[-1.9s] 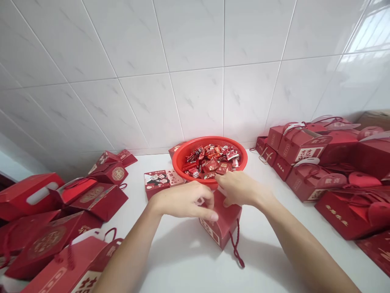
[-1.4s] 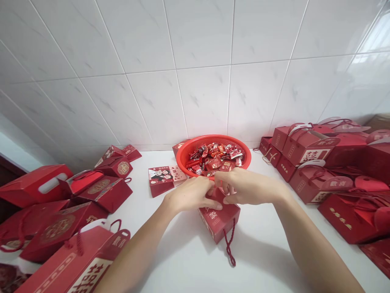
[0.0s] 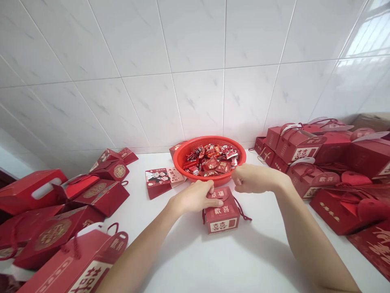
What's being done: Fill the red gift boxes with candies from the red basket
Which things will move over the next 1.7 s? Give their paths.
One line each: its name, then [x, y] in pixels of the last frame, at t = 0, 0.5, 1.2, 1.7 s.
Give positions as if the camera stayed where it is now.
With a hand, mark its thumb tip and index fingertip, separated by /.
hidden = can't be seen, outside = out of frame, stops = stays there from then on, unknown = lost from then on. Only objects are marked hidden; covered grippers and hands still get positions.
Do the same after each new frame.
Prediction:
pinkish-red gift box with cord handles and cream label: [221, 212] [212, 211] [218, 212] [225, 209]
left hand: [223, 204]/[208, 198] [213, 202]/[198, 196] [220, 204]/[205, 197] [225, 210]/[213, 195]
right hand: [242, 188]/[245, 192] [229, 208]/[232, 204] [222, 184]/[226, 176] [229, 188]/[226, 181]

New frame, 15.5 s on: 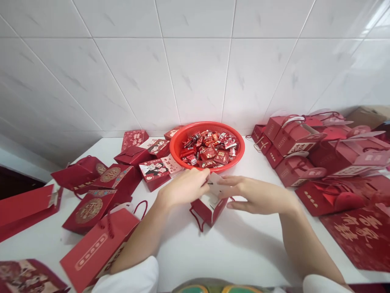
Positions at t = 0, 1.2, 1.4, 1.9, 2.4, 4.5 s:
dark red gift box with rounded flaps and white interior: [209, 203] [212, 199] [208, 196] [197, 186] hidden [188, 185]
left hand: [205, 185]/[205, 187] [204, 182]/[208, 189] [202, 179]/[208, 181] [183, 170]/[190, 165] unknown
right hand: [227, 204]/[218, 205] [261, 234]/[263, 243] [281, 266]/[288, 281] outside [300, 292]/outside unknown

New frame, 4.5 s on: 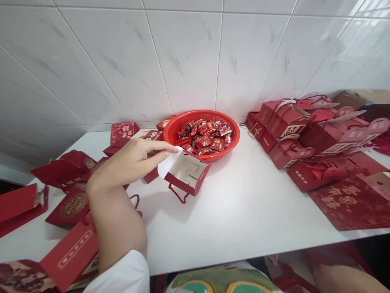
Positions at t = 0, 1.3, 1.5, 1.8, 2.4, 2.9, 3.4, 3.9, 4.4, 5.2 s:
dark red gift box with rounded flaps and white interior: [186, 173] [202, 182] [202, 182] [203, 185] stops
bunch of red wrapped candies: hidden hidden hidden hidden hidden hidden hidden hidden [218, 122] [225, 116]
left hand: [172, 153]/[179, 152] [192, 160]/[201, 162] [193, 160]/[201, 162] [197, 163]/[207, 165] [192, 186]/[193, 170] [190, 177]/[180, 177] [205, 146]/[205, 144] [207, 137]/[207, 141] [202, 126]/[206, 123] [204, 143]/[203, 144]

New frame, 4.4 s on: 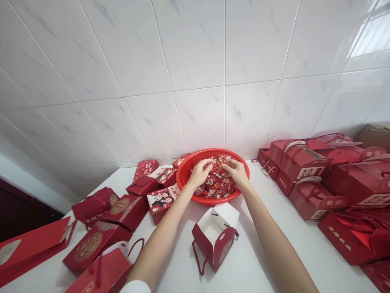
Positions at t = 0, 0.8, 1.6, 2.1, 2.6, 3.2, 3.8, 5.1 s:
bunch of red wrapped candies: [226, 164] [233, 159] [232, 158] stops
bunch of red wrapped candies: hidden hidden hidden [218, 182] [212, 171] [211, 163] [210, 162] [212, 170]
left hand: [212, 167]/[216, 163] [214, 183]/[214, 184] [217, 184]/[219, 180] [218, 190]/[221, 181] [213, 181]/[217, 175] [213, 169]/[216, 159] [212, 169]/[214, 155] [210, 177]/[216, 165]
right hand: [220, 164]/[221, 163] [227, 160]/[228, 159] [227, 160]/[228, 160] stops

